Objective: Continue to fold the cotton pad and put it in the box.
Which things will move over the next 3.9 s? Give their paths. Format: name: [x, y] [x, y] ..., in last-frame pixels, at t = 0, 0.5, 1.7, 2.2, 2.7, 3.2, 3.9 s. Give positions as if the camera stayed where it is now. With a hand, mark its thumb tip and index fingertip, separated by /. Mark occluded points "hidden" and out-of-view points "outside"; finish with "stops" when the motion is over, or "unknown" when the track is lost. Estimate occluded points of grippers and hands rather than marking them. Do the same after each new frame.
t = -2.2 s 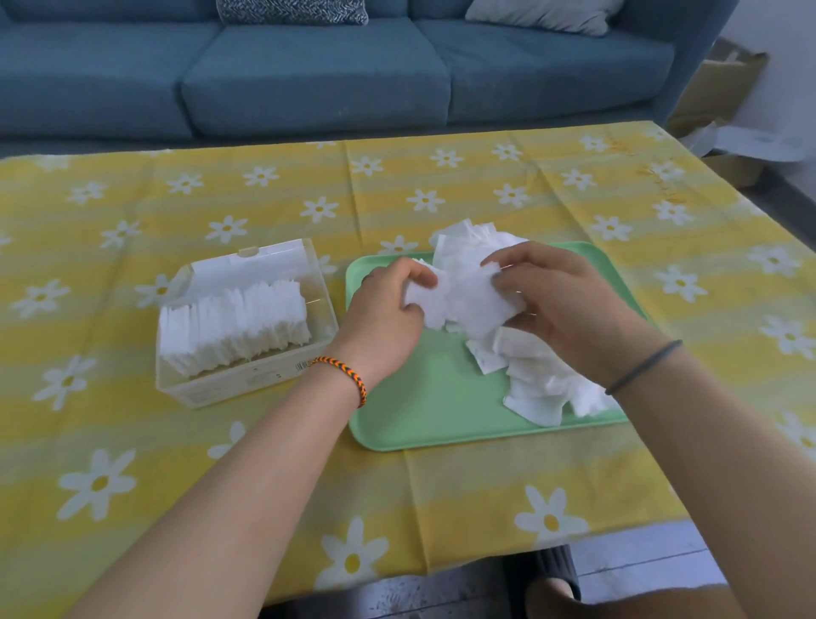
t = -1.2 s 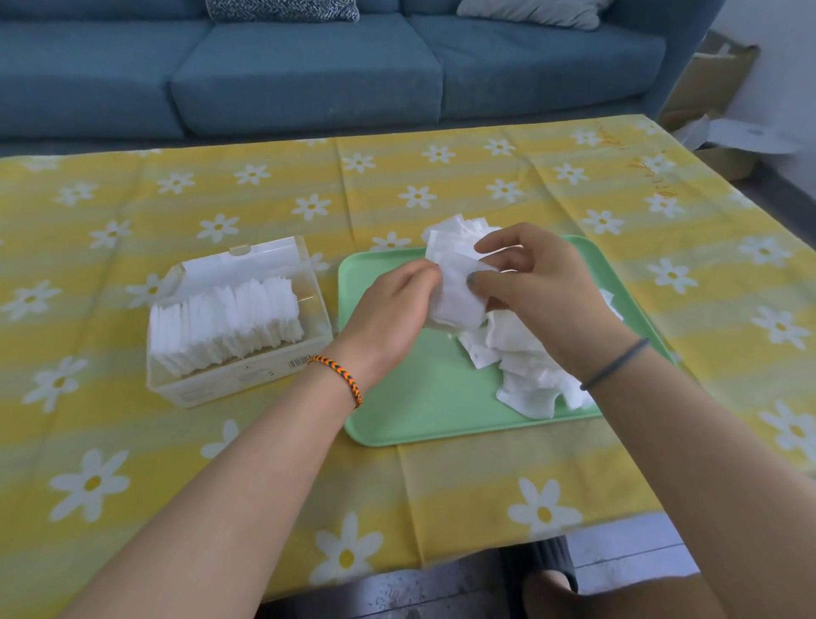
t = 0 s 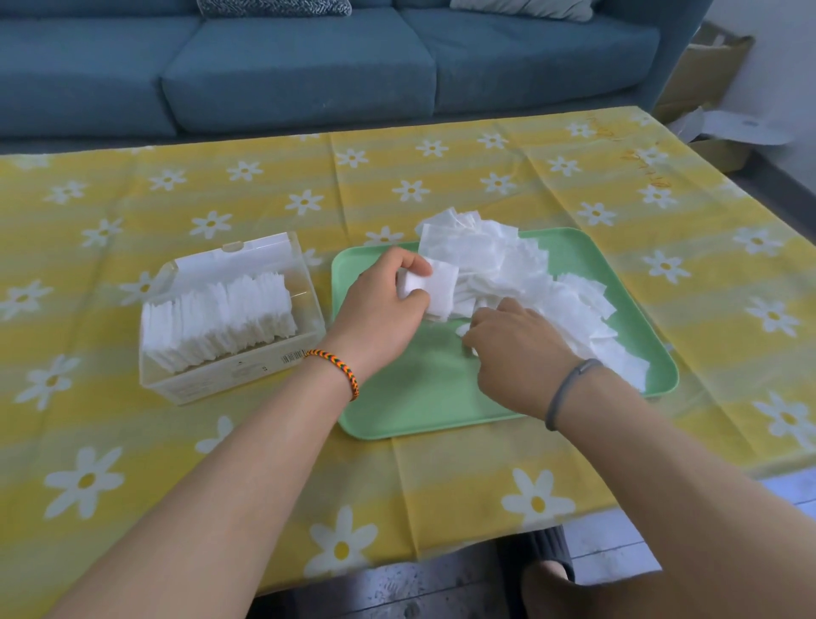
stack of white cotton pads: [431, 287] [451, 304] [461, 296] [453, 294] [447, 288] stops
white cotton pad: [468, 334] [469, 282] hidden hidden hidden hidden hidden
white cotton pad: hidden hidden [506, 321] [512, 312] [514, 296] [483, 303] [464, 292]
left hand: [414, 292]/[428, 272] [436, 284]/[466, 272] [448, 297]/[460, 283] [441, 297]/[452, 278] [429, 295]/[450, 272] [439, 259]/[457, 283] [435, 263]/[439, 271]
right hand: [487, 352]/[468, 349] [487, 272]/[488, 255] [527, 334]/[511, 311] [526, 290]/[518, 295] [517, 274]/[509, 272] [491, 266]/[480, 265] [469, 295]/[471, 282]

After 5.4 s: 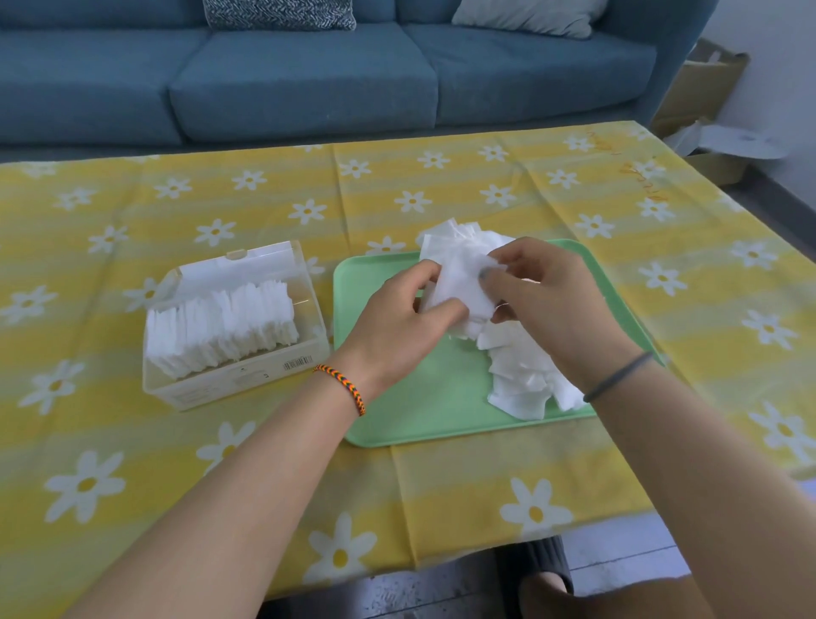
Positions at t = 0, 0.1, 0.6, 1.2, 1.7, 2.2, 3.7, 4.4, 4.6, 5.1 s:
stack of white cotton pads: [456, 287] [457, 289] [450, 294] [454, 302] [452, 281] [449, 277] [370, 263] [305, 256] [276, 266] [264, 284]
white cotton pad: [469, 281] [470, 283] [534, 227] [464, 285] hidden hidden hidden hidden hidden hidden
left hand: [464, 306]/[459, 301] [466, 320]/[464, 297] [437, 289]/[440, 279] [429, 280]/[448, 289] [430, 280]/[419, 262] [430, 274]/[424, 252] [348, 256]/[353, 241] [274, 295]/[232, 276] [250, 297]/[220, 275] [244, 286]/[214, 283]
right hand: [492, 273]/[485, 270] [492, 273]/[486, 269] [552, 238]/[557, 231] [488, 281]/[481, 277] [477, 235]/[481, 243] [476, 233]/[446, 255] [367, 254]/[364, 262] [297, 248]/[333, 209] [271, 267]/[299, 224] [260, 283]/[284, 275]

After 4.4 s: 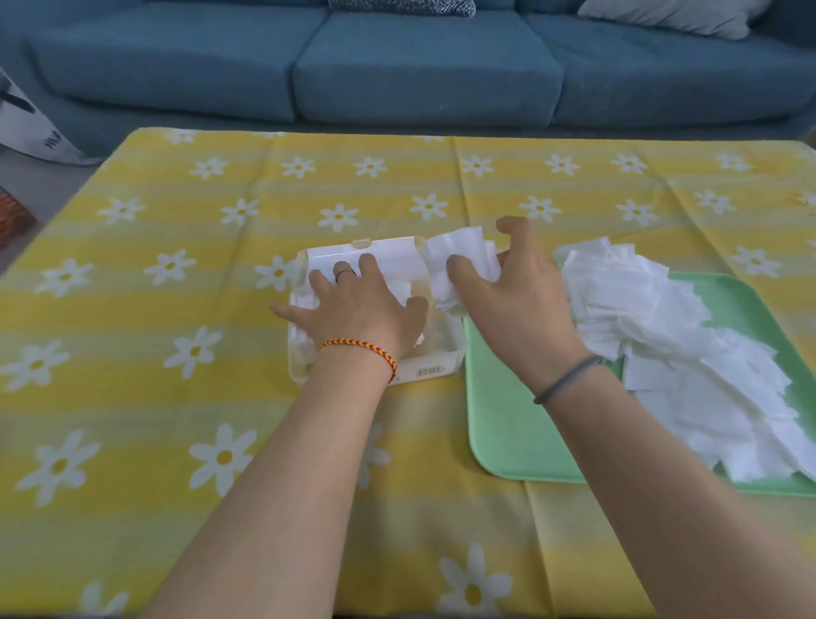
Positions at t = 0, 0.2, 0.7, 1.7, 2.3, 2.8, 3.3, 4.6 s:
stack of white cotton pads: [459, 262] [427, 268] [400, 282] [430, 307] stops
left hand: [408, 294]/[364, 268] [385, 293]/[355, 266] [382, 281]/[350, 273] [444, 332]/[403, 246] [425, 327]/[409, 303] [467, 308]/[460, 276] [564, 337]/[557, 287] [528, 290]/[566, 293]
right hand: [460, 253]/[498, 215] [427, 269]/[459, 227] [402, 281]/[422, 276] [479, 252]/[453, 256] [449, 293]/[434, 308] [563, 307]/[568, 301] [617, 320]/[608, 306] [651, 325]/[641, 305]

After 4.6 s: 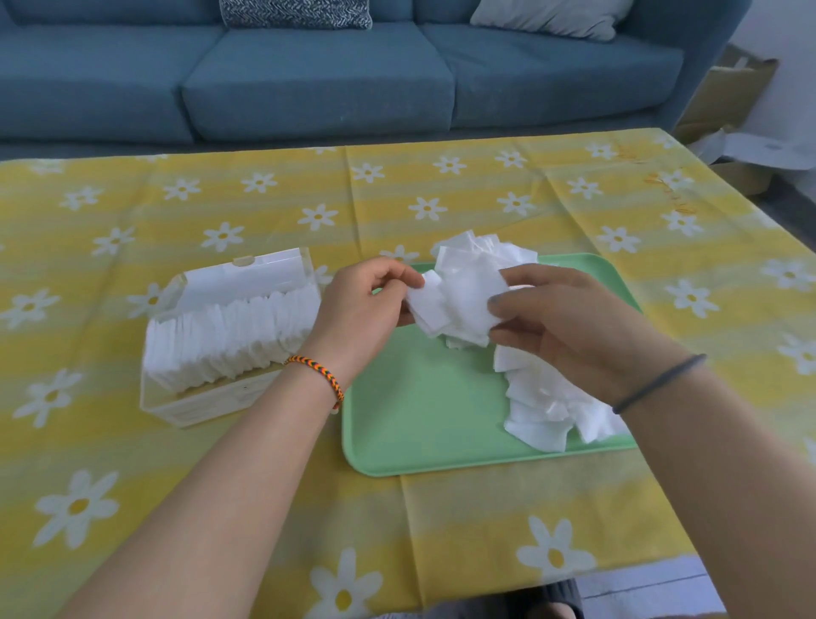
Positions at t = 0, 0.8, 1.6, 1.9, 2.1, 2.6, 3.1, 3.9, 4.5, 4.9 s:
small stack of white cotton pads: [449, 304] [448, 311] [451, 316] [440, 314] [434, 323] [409, 320] [403, 316] [420, 323] [432, 328] [427, 332]
white cotton pad: hidden hidden hidden hidden hidden hidden [461, 272] [463, 320] stops
left hand: [389, 289]/[420, 288] [421, 299]/[426, 288] [428, 296]/[434, 286] [430, 295]/[411, 276] [412, 309]/[408, 289] [398, 305]/[416, 292] [391, 310]/[417, 290] [431, 310]/[428, 307] [411, 302]/[428, 302] [430, 298]/[430, 305]
right hand: [488, 309]/[481, 291] [457, 313]/[462, 297] [462, 309]/[468, 304] [458, 317]/[463, 292] [471, 311]/[470, 287] [479, 330]/[452, 301] [472, 275]/[483, 258] [455, 313]/[461, 294] [464, 312]/[461, 288] [449, 314]/[456, 295]

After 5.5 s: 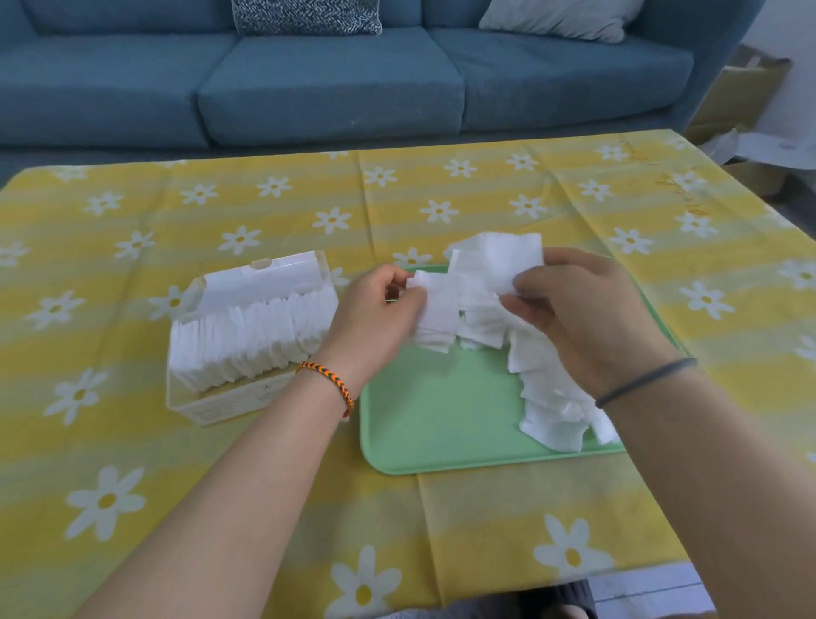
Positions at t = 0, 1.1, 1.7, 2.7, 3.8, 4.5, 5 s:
small stack of white cotton pads: [435, 310] [446, 327] [422, 314] [459, 325] [463, 308] [471, 320] [466, 321]
white cotton pad: hidden hidden [512, 287] [502, 313] hidden hidden hidden
left hand: [416, 285]/[422, 290] [445, 304]/[451, 296] [414, 308]/[403, 297] [443, 308]/[477, 304] [434, 301]/[434, 282] [456, 330]/[475, 297] [451, 331]/[471, 299]
right hand: [519, 287]/[511, 266] [455, 254]/[420, 293] [515, 305]/[502, 295] [510, 308]/[501, 289] [542, 285]/[538, 280] [517, 358]/[520, 332] [529, 343]/[520, 325]

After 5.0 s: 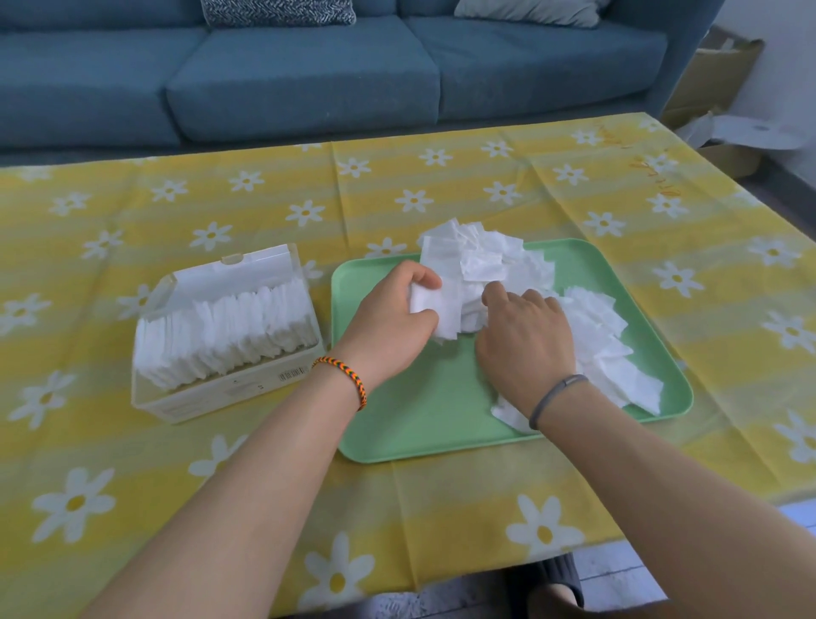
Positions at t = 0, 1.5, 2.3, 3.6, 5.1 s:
small stack of white cotton pads: [436, 308] [466, 313] [483, 326] [482, 327] [479, 318]
white cotton pad: hidden hidden [555, 305] [498, 319] hidden
left hand: [421, 318]/[441, 285] [462, 306]/[452, 283] [472, 338]/[492, 307] [458, 285]/[454, 312] [443, 304]/[469, 299]
right hand: [501, 328]/[492, 310] [513, 311]/[512, 294] [572, 305]/[558, 297] [532, 327]/[527, 306] [537, 367]/[517, 359]

